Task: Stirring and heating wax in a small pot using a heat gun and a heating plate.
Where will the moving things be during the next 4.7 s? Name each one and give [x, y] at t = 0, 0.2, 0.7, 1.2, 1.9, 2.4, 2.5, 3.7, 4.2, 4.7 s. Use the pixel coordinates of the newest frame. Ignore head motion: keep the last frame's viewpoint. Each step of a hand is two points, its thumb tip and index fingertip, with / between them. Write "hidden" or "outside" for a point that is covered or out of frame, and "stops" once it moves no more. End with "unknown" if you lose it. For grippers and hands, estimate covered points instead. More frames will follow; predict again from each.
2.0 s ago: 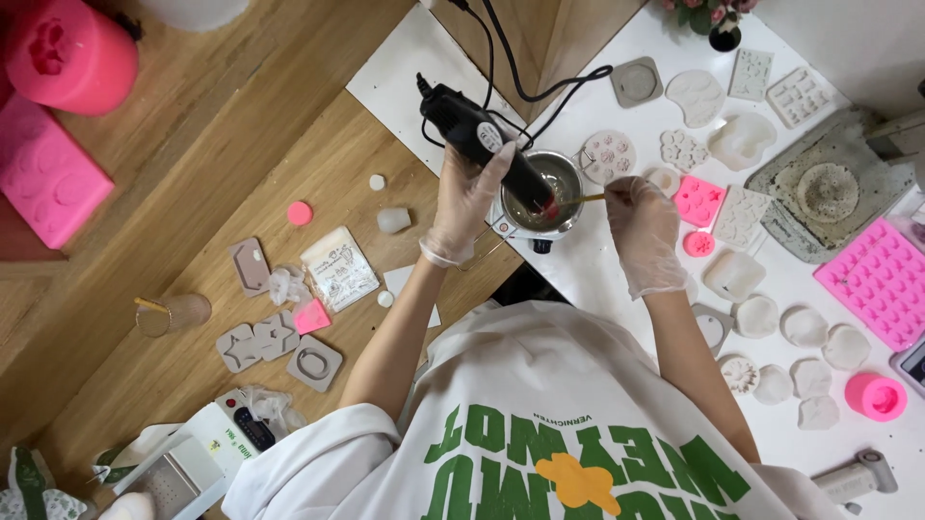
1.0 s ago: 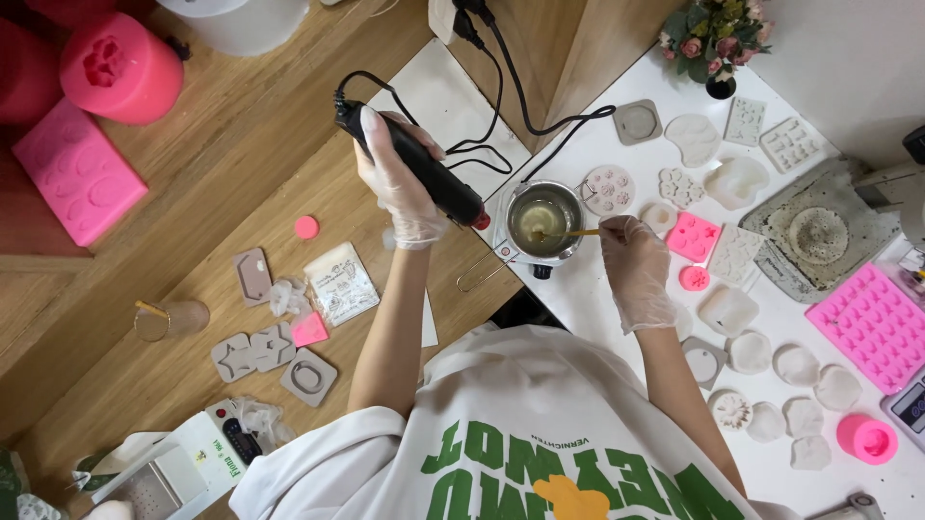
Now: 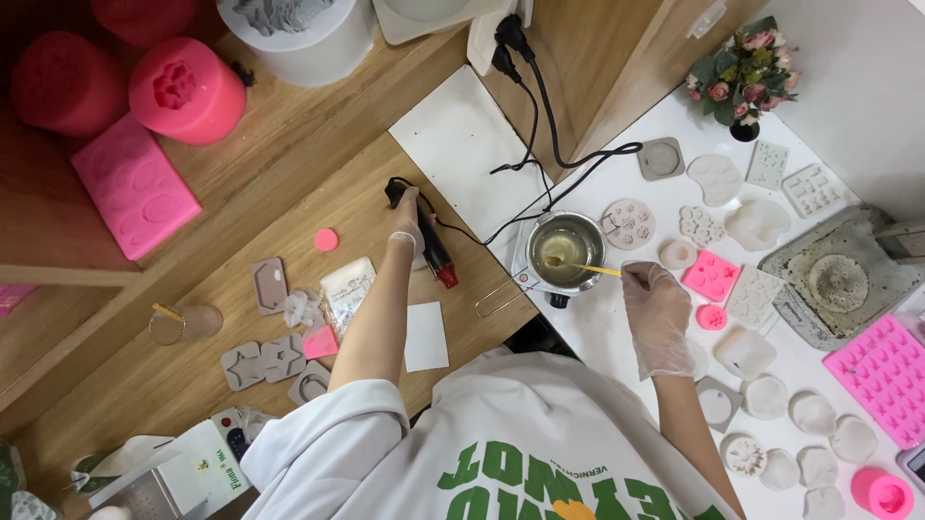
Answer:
black heat gun with red nozzle: [425, 235] [426, 234] [440, 210] [426, 209] [420, 221] stops
left hand: [415, 188]/[408, 205] [416, 187]/[404, 200] [432, 174]/[423, 182] [425, 171]/[405, 183] [493, 293]/[484, 287] [509, 326]/[505, 296] stops
right hand: [625, 278]/[627, 271] [626, 278]/[628, 271] [622, 272]/[624, 266] [623, 270]/[627, 264] [588, 249]/[586, 256] [610, 250]/[597, 258] [610, 253]/[597, 262] [607, 251]/[600, 257] [618, 247]/[607, 253] [616, 246]/[603, 254]

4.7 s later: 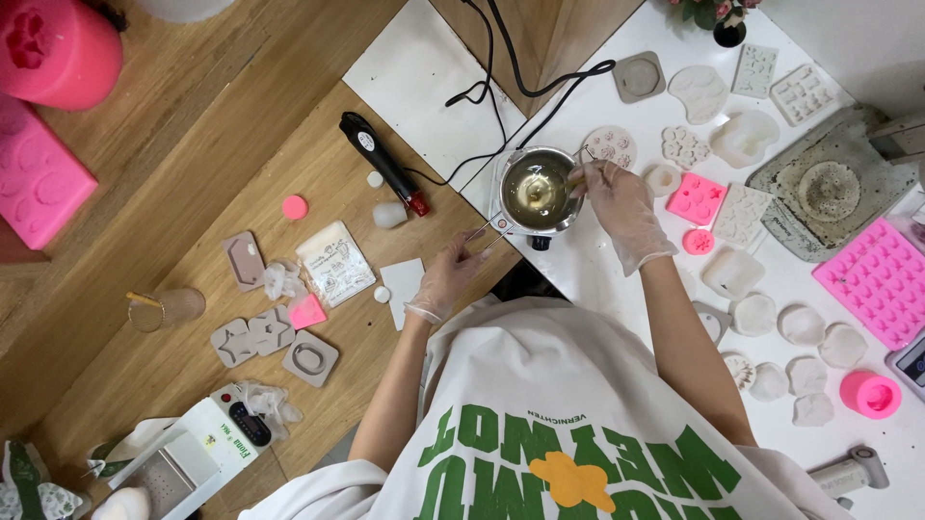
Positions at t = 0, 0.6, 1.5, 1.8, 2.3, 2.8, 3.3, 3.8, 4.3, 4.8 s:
right hand: [591, 166]/[579, 177] [588, 166]/[580, 180] [589, 159]/[575, 171] [573, 163]/[564, 175] [577, 164]/[569, 172] [584, 163]/[582, 176] [583, 160]/[587, 173] [588, 154]/[595, 168] [591, 165]/[589, 181] [607, 177]/[588, 185]

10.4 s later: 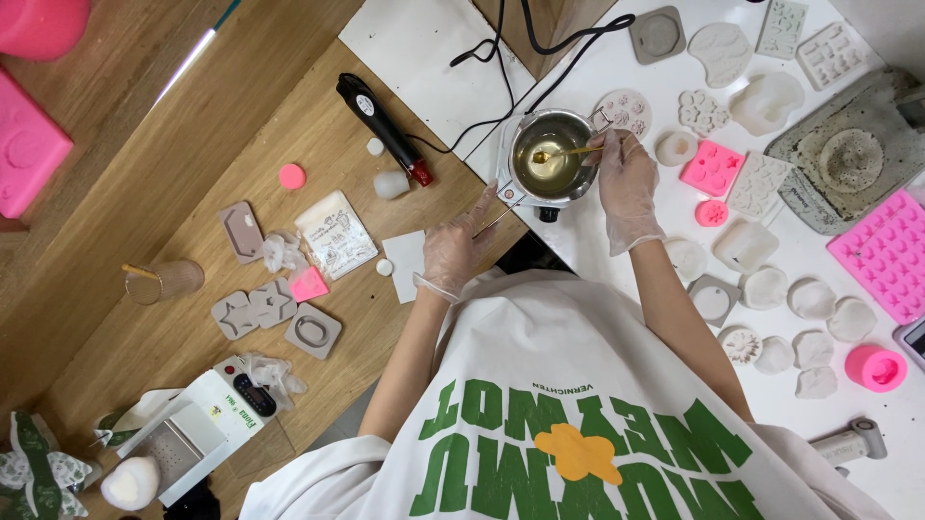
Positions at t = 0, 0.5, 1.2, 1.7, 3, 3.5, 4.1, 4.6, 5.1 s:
gold stirring spoon: [572, 150] [574, 148] [573, 149] [583, 143] [595, 138] [578, 137] [567, 151] stops
left hand: [494, 231]/[495, 188] [494, 231]/[496, 189] [495, 229]/[496, 187] [494, 229]/[496, 187] [495, 227]/[498, 183] [493, 225]/[496, 181] [491, 227]/[494, 184] [496, 229]/[478, 174] [459, 247]/[411, 196]
right hand: [611, 136]/[591, 146] [616, 132]/[594, 144] [611, 131]/[591, 144] [630, 130]/[607, 140] [631, 123]/[610, 136] [604, 126]/[585, 132] [585, 130]/[573, 141] [641, 155]/[642, 153] [542, 215]/[558, 220]

